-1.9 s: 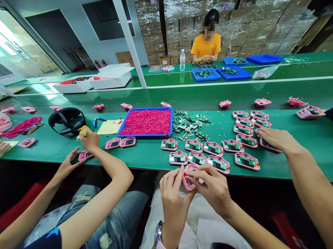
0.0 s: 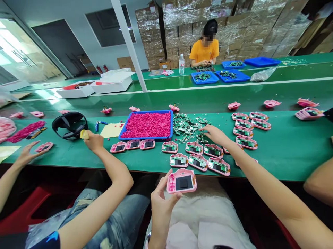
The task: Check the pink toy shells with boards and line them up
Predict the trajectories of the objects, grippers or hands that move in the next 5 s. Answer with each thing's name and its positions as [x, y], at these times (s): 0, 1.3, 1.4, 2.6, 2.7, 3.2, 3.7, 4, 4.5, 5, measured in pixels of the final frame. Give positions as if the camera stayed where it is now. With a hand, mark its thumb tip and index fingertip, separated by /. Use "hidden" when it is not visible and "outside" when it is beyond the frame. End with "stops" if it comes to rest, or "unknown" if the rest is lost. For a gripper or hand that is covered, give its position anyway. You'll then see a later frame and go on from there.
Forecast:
pink toy shell: [182, 182] [184, 179] [185, 181] [187, 184] [188, 185] [159, 164] [164, 156] [164, 159] stops
pink toy shell: [147, 145] [147, 145] [147, 145] [147, 145] [147, 145] [147, 145] [147, 145] [147, 145] [148, 149] [151, 159]
green circuit board: hidden [191, 174] [188, 182] [187, 184] [188, 184] [159, 164] [164, 156] [164, 159] stops
left hand: [181, 192]/[172, 171] [185, 188]/[170, 169] [186, 190]/[171, 171] [186, 180]/[181, 177] [186, 181]/[181, 178] [155, 162]/[150, 161] [161, 155]/[156, 152] [150, 151]/[145, 146] [149, 152]/[141, 146] [152, 163]/[144, 157]
right hand: [205, 133]/[199, 131] [202, 174]/[200, 168] [198, 184]/[197, 177] [195, 181]/[194, 185] [195, 182]/[194, 186] [207, 178]/[203, 170] [227, 165]/[225, 158] [217, 166]/[214, 158] [199, 142]/[194, 138] [174, 140]/[172, 141]

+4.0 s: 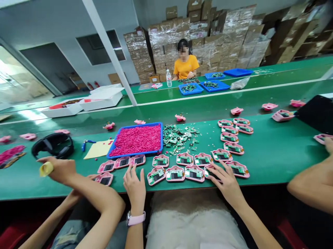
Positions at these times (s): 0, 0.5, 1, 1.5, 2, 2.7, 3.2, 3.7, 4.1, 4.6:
pink toy shell: [137, 160] [139, 167] [142, 178] [160, 187] [169, 195] [168, 197] [169, 198] [172, 196] [169, 206] [172, 206]
left hand: [141, 170]/[136, 164] [141, 170]/[132, 164] [143, 182]/[135, 177] [165, 192]/[154, 183] [179, 203]/[163, 186] [177, 203]/[164, 189] [179, 205]/[164, 189] [178, 206]/[164, 189] [170, 215]/[159, 199] [172, 214]/[162, 198]
right hand: [210, 178]/[207, 169] [190, 154]/[185, 151] [166, 154]/[164, 155] [165, 184]/[162, 182] [166, 189]/[163, 191] [165, 192]/[164, 193] [165, 192]/[165, 192] [174, 178]/[169, 170] [199, 145]/[190, 145] [200, 140]/[199, 137]

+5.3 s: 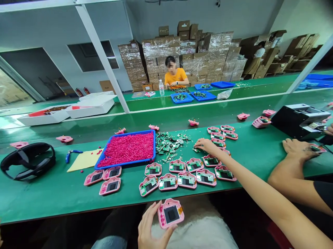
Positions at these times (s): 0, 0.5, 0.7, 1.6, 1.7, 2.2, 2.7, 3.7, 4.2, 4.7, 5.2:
pink toy shell: [171, 213] [174, 214] [173, 213] [180, 204] [181, 205] [184, 208] [179, 208] [135, 173] [141, 173] stops
pink toy shell: [110, 186] [110, 186] [110, 186] [110, 186] [110, 186] [110, 186] [110, 186] [110, 186] [110, 186] [110, 188] [127, 191]
left hand: [170, 222]/[159, 205] [173, 223]/[162, 205] [171, 222]/[161, 204] [184, 215]/[168, 194] [185, 215]/[169, 195] [189, 221]/[173, 195] [177, 204]/[174, 197] [130, 172]/[126, 171] [137, 174]/[131, 171] [119, 193]/[119, 189] [134, 193]/[134, 191]
right hand: [195, 146]/[194, 149] [196, 139]/[195, 140] [200, 141]/[198, 141] [193, 206]/[192, 197] [194, 208]/[192, 198] [194, 210]/[191, 202] [188, 208]/[183, 189] [191, 221]/[183, 214] [164, 167]/[161, 165] [151, 163]/[154, 163] [152, 161]/[153, 163]

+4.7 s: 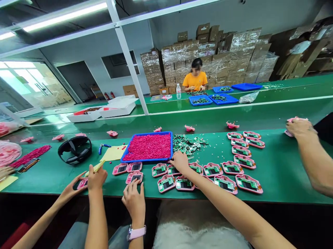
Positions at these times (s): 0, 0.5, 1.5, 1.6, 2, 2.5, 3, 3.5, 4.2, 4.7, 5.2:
pink toy shell: [134, 178] [148, 183] [149, 183] [146, 183] [169, 194] [189, 213] [192, 214] [192, 210] [179, 211] [179, 200] [180, 201]
green circuit board: hidden hidden hidden hidden hidden hidden hidden hidden hidden [211, 147] [188, 180]
left hand: [141, 183]/[141, 180] [154, 186]/[154, 184] [149, 186]/[142, 180] [148, 186]/[138, 182] [171, 204]/[159, 190] [199, 225]/[184, 200] [201, 228]/[187, 203] [156, 206]/[147, 186] [180, 222]/[167, 204] [180, 209]/[169, 193] unknown
right hand: [168, 161]/[171, 161] [170, 159]/[171, 162] [188, 177]/[187, 176] [191, 181]/[189, 180] [189, 200]/[189, 198] [189, 205]/[186, 207] [189, 206]/[187, 208] [189, 180]/[183, 183] [201, 149]/[201, 148] [207, 145]/[209, 146] [195, 179]/[193, 171]

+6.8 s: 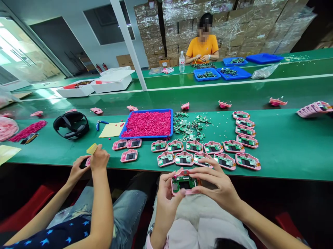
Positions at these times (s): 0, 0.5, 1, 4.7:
pink toy shell with board: [213, 147] [213, 147] [213, 147] [208, 143]
pink toy shell with board: [225, 161] [225, 161] [225, 161] [217, 155]
left hand: [185, 189]/[176, 174] [181, 177]/[179, 170] [184, 178]/[180, 168] unknown
right hand: [192, 188]/[189, 178] [192, 182]/[185, 173] [195, 178]/[195, 165] [223, 148]/[223, 141]

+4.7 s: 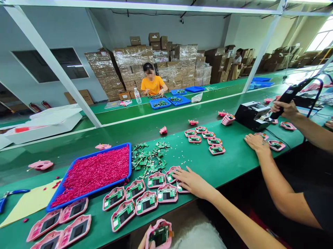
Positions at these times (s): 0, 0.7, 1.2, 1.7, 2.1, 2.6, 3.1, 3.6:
pink toy shell: [123, 215] [123, 215] [123, 215] [123, 215] [126, 217] [131, 214] [153, 207] [173, 194]
pink toy shell: [113, 199] [113, 199] [113, 199] [113, 199] [114, 200] [116, 201] [137, 194] [157, 181]
pink toy shell: hidden hidden [164, 222] [185, 175] [182, 175] [159, 186] [174, 179] [191, 167]
pink toy shell with board: [135, 190] [135, 190] [135, 190] [135, 190] [135, 190] [137, 192] [156, 187] [175, 177]
pink toy shell with board: [173, 174] [196, 146] stops
pink toy shell with board: [147, 203] [147, 203] [147, 203] [147, 203] [147, 203] [149, 205] [169, 200] [190, 189]
pink toy shell with board: [183, 185] [199, 155] [201, 158] stops
green circuit board: hidden hidden [162, 222] [185, 175] [182, 175] [159, 186] [174, 179] [191, 167]
right hand: [187, 174]/[185, 167] [199, 153]/[198, 148] [171, 245]/[163, 208] [189, 180]/[188, 170] [186, 179]/[186, 171] [163, 196]/[166, 183] [176, 189]/[179, 177] [192, 176]/[196, 165]

